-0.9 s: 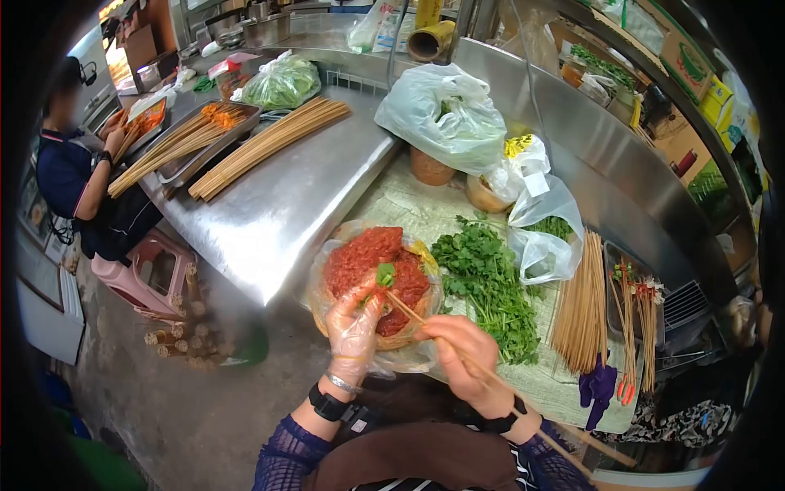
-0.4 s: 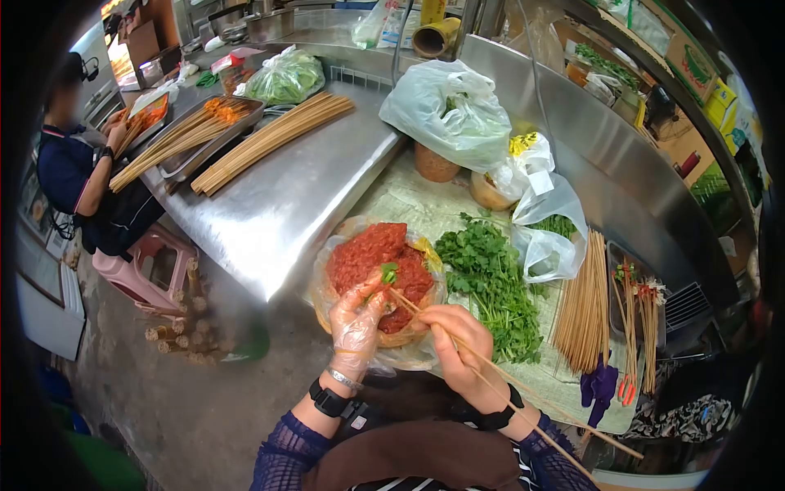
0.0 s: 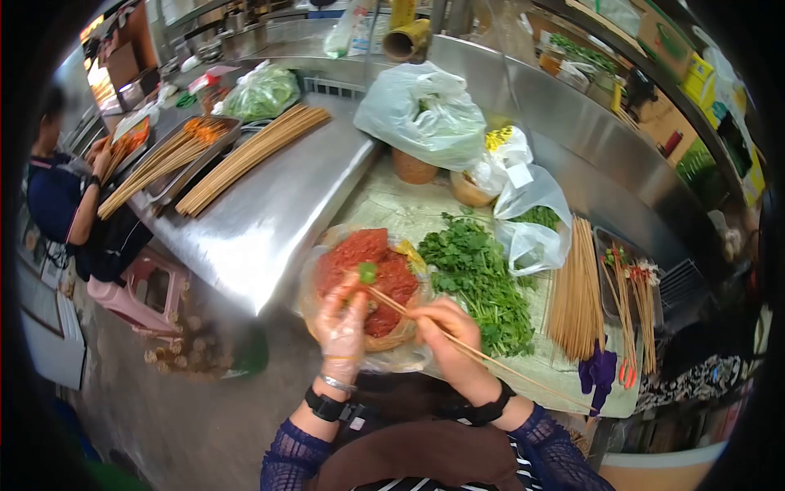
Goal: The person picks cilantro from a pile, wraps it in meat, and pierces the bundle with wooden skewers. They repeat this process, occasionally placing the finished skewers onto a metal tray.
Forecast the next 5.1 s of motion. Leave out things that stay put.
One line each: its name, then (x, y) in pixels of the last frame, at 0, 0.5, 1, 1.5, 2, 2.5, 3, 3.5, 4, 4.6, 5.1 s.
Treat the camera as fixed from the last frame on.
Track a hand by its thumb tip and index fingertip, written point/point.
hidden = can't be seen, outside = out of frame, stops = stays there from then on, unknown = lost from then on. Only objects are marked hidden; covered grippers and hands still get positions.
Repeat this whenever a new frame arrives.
pair of wooden skewers with meat and cilantro bundle: (456, 341) (573, 292) (622, 301) stops
cilantro sprig: hidden hidden hidden hidden (508, 277) (552, 225) (498, 260) (451, 297) (453, 304) (444, 313) (433, 317)
left hand: (363, 295)/(355, 277) (347, 285)/(342, 262) (349, 287)/(339, 263) (355, 289)/(346, 266) (355, 292)/(353, 271) (356, 292)/(356, 275) (362, 294)/(355, 270) (439, 321)/(431, 290) (434, 323)/(436, 312) (429, 331)/(429, 319) (413, 309)/(411, 306)
right hand: (425, 318)/(418, 312) (585, 306)/(575, 293) (631, 289)/(621, 286) (516, 273)/(512, 270) (506, 275)/(509, 270) (566, 203)/(560, 211) (502, 246)/(497, 243) (449, 298)/(452, 293) (455, 303)/(454, 293) (443, 311)/(448, 307) (468, 293)/(468, 288)

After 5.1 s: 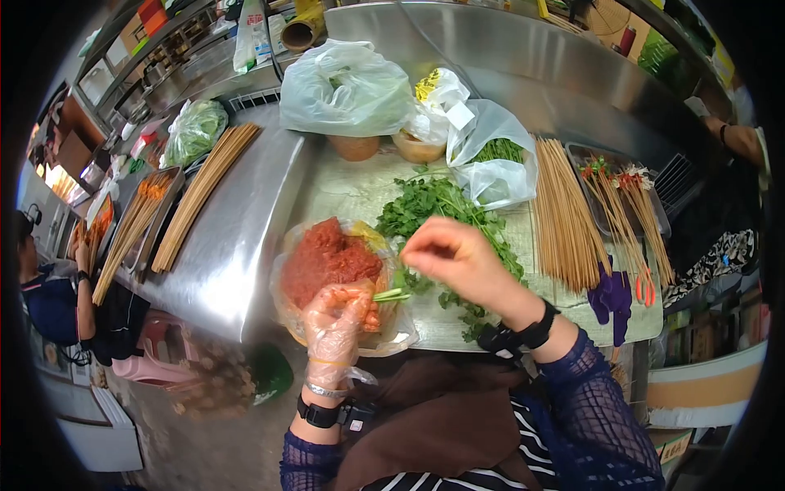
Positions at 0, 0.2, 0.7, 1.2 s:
cilantro sprig: (388, 296) (392, 295) (393, 293) (428, 335)
left hand: (364, 295)/(362, 292) (366, 298)/(361, 294) (370, 300)/(364, 297) (315, 315)/(311, 303)
right hand: (408, 263)/(410, 258) (404, 304)/(389, 274) (395, 304)/(388, 294) (437, 336)/(436, 331)

